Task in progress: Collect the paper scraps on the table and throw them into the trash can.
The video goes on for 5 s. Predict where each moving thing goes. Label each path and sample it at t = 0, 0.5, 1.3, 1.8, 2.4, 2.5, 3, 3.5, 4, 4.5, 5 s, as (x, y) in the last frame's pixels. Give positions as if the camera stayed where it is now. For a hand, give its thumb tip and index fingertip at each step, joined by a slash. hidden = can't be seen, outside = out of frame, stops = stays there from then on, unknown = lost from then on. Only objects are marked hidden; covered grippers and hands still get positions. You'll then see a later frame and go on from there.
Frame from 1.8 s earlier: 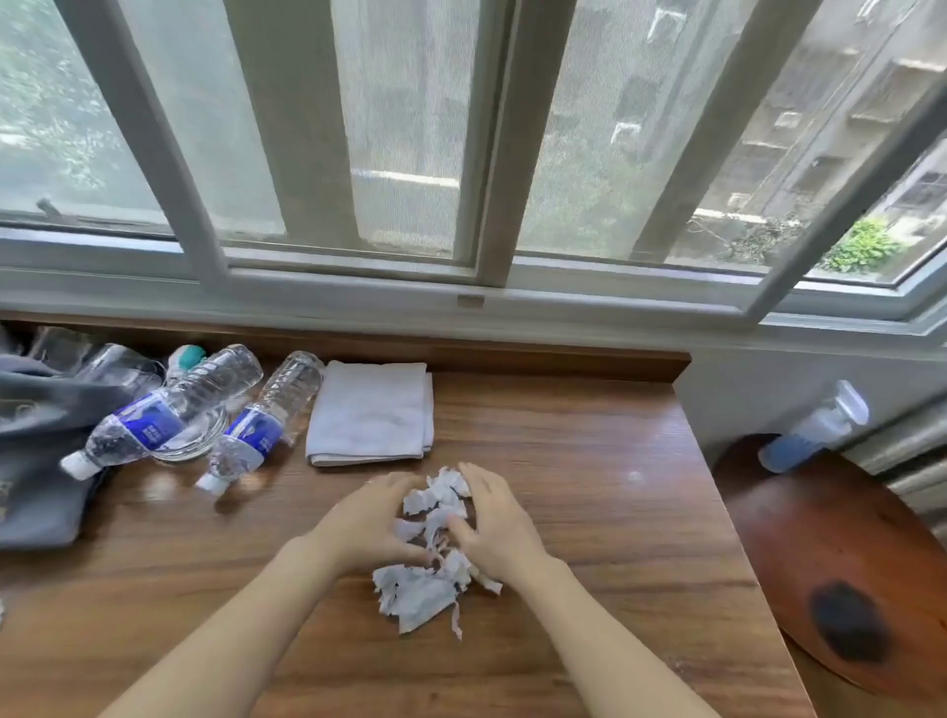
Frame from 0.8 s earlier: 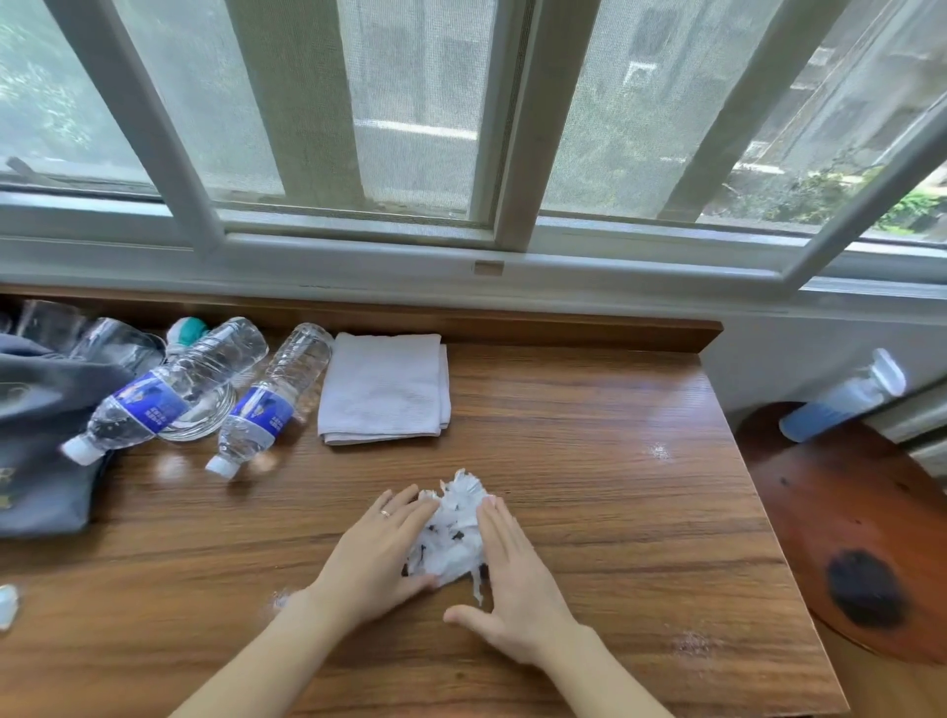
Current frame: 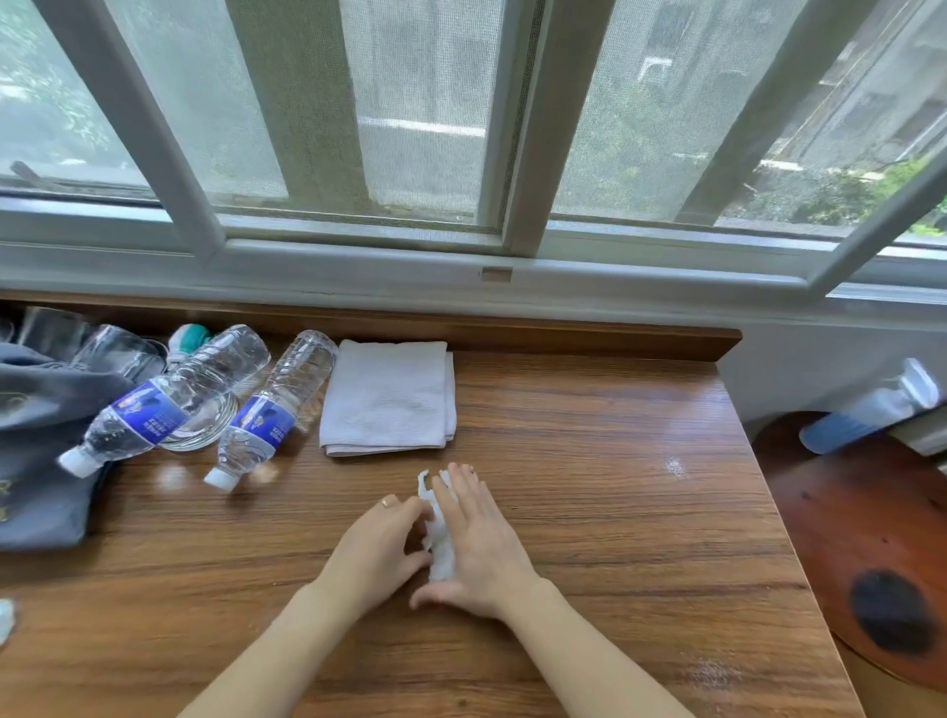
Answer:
white paper scraps: (440, 530) (448, 527) (559, 512) (540, 538) (672, 542) (718, 562) outside outside outside hidden hidden
left hand: (429, 554)/(433, 514) (441, 543)/(433, 495) (506, 544)/(502, 477) (513, 552)/(518, 487) (598, 552)/(611, 484) (640, 569)/(653, 498) (934, 701)/(943, 629) outside outside outside outside
right hand: (408, 600)/(434, 470) (424, 543)/(450, 519) (545, 488)/(567, 504) (525, 542)/(540, 512) (646, 529)/(671, 555) (685, 545)/(715, 576) outside outside outside outside outside

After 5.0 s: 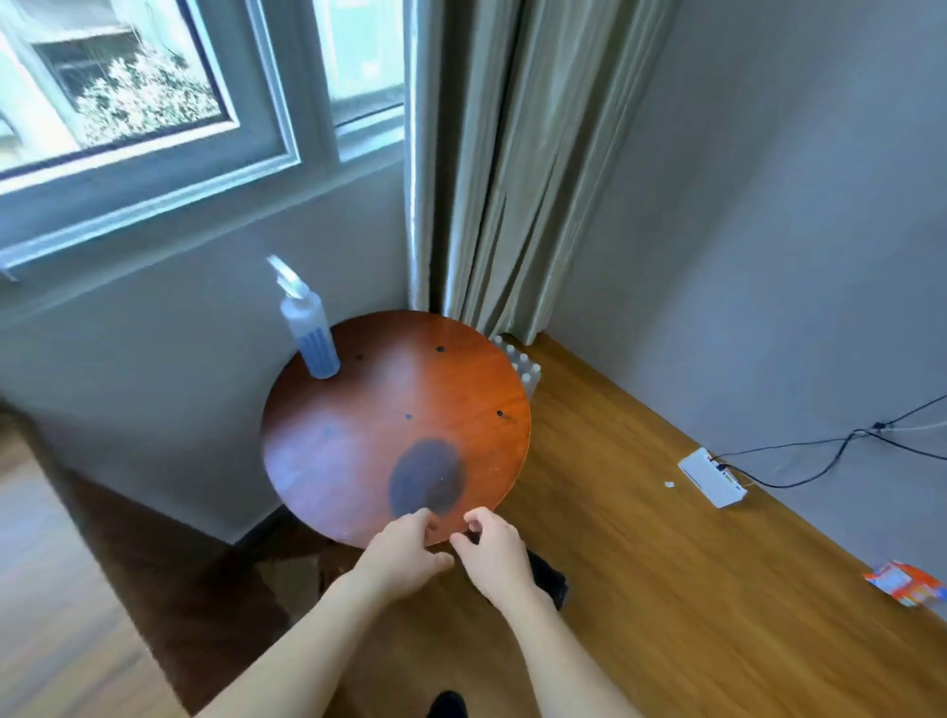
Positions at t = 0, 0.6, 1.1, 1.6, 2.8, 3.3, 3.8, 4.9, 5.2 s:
left hand: (452, 554)/(440, 526) outside outside unknown
right hand: (453, 530)/(462, 512) outside/(17, 647) outside unknown

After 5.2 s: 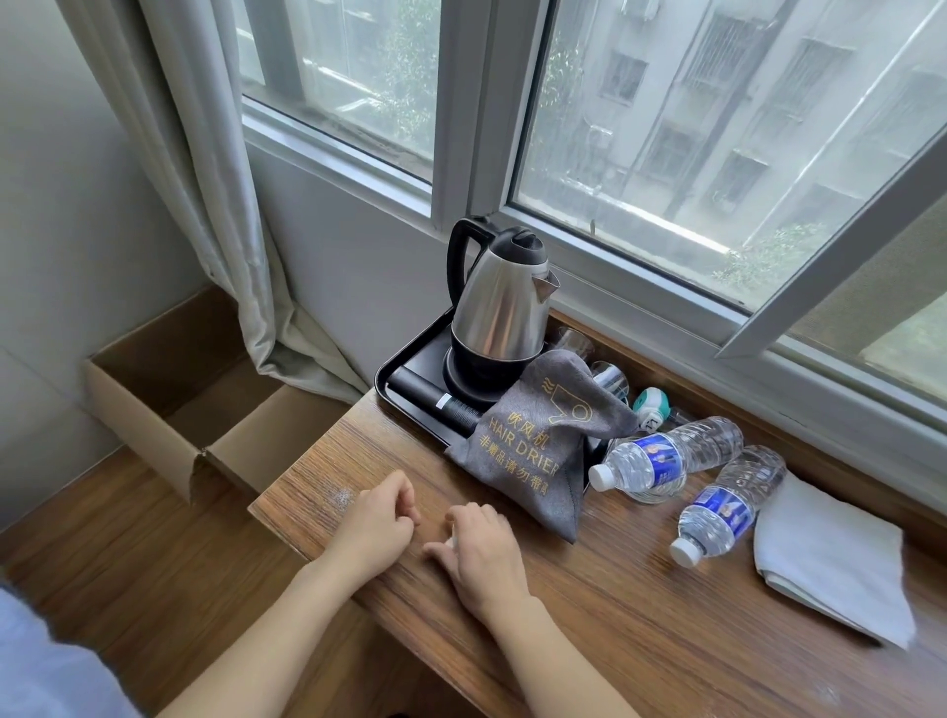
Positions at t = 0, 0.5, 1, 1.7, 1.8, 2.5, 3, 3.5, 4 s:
white paper scraps: (486, 555) (559, 558) (641, 561) outside outside outside outside outside outside
left hand: (395, 524)/(407, 510) (419, 513)/(424, 501) (569, 574)/(579, 530) outside outside outside outside outside outside
right hand: (421, 546)/(448, 526) (471, 507)/(492, 521) (593, 536)/(627, 559) outside outside outside outside outside outside

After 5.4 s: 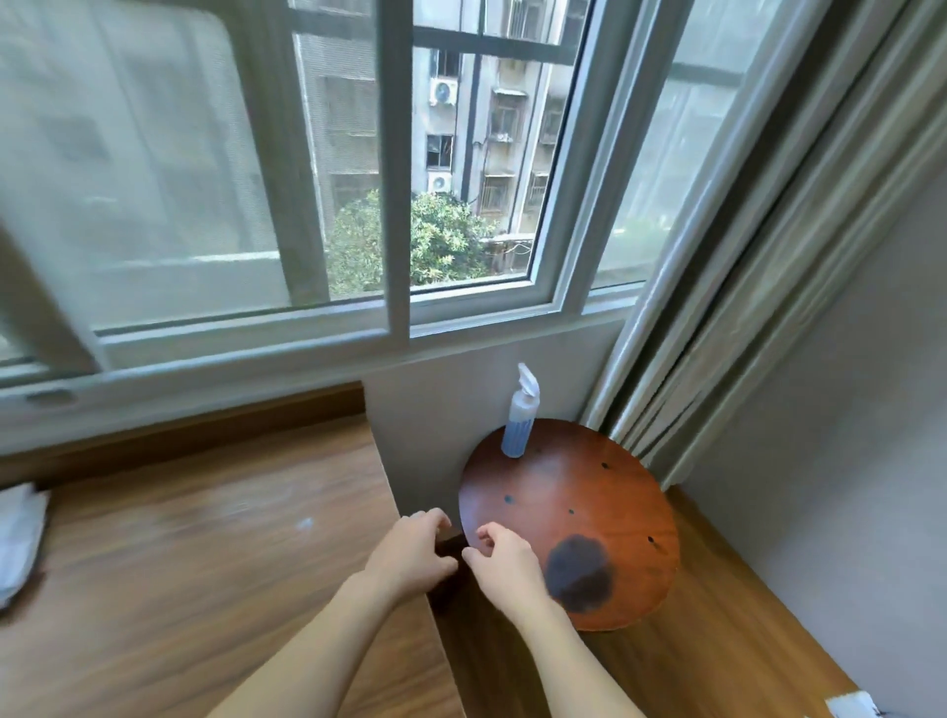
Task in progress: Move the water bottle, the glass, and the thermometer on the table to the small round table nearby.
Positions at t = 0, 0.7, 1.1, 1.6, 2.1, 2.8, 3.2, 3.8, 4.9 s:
left hand: (454, 555)/(450, 523) (136, 609)/(116, 570) outside outside outside outside outside outside outside
right hand: (466, 548)/(474, 532) (141, 587)/(156, 552) outside outside outside outside outside outside outside

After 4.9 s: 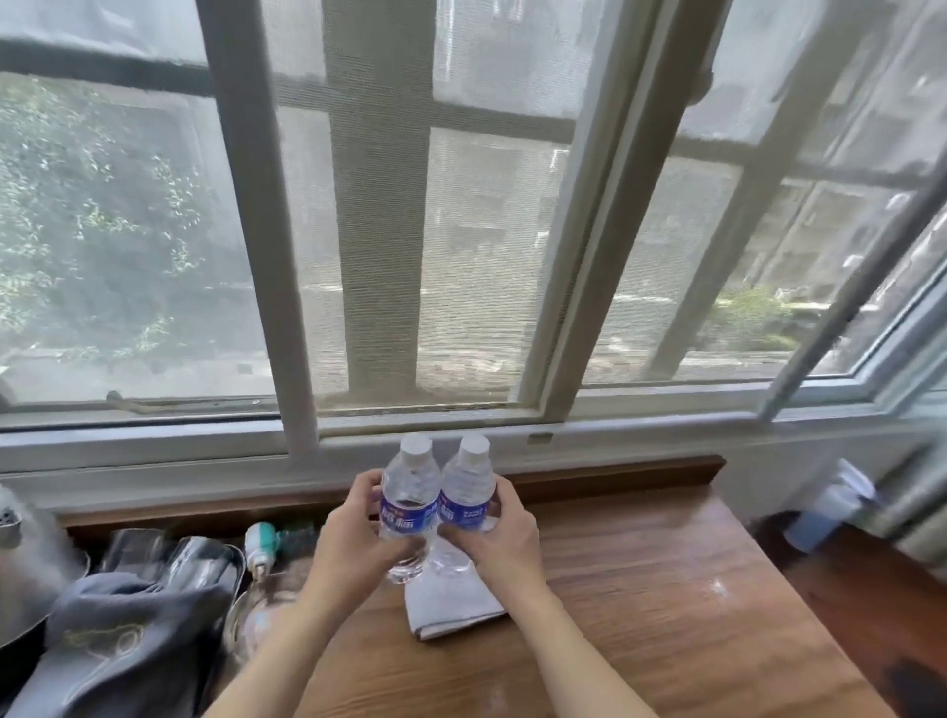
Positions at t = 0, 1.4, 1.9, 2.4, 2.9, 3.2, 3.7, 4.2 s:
clear water bottle with blue label: (410, 503) (906, 573) outside (895, 541) (854, 527) (845, 529) (863, 523) (848, 513)
clear water bottle with blue label: (466, 500) outside outside outside (945, 519) (942, 514) outside outside
left hand: (426, 548)/(399, 483) outside outside outside/(943, 532) (915, 527)/(896, 511) (906, 530)/(886, 509) (943, 532)/(910, 505) outside/(895, 499)
right hand: (439, 532)/(471, 481) outside outside outside (912, 534)/(925, 522) (907, 530)/(920, 518) (916, 530)/(929, 511) outside

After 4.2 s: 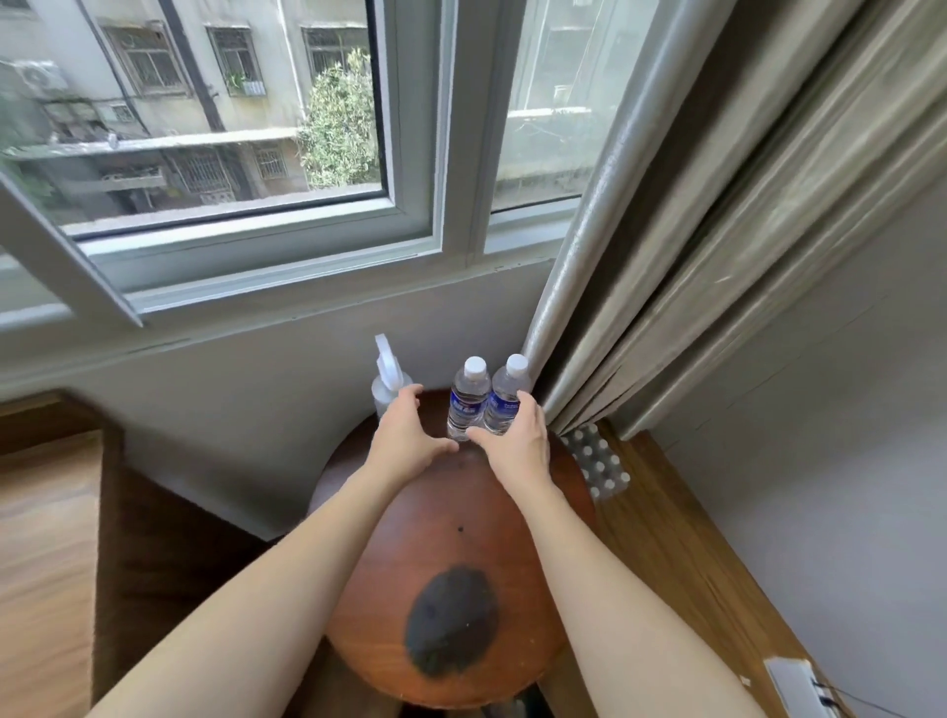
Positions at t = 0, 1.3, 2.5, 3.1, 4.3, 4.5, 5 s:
clear water bottle with blue label: (505, 395) (242, 555) stops
left hand: (459, 447)/(421, 387) outside outside outside outside outside outside
right hand: (466, 432)/(518, 394) outside outside outside outside outside outside

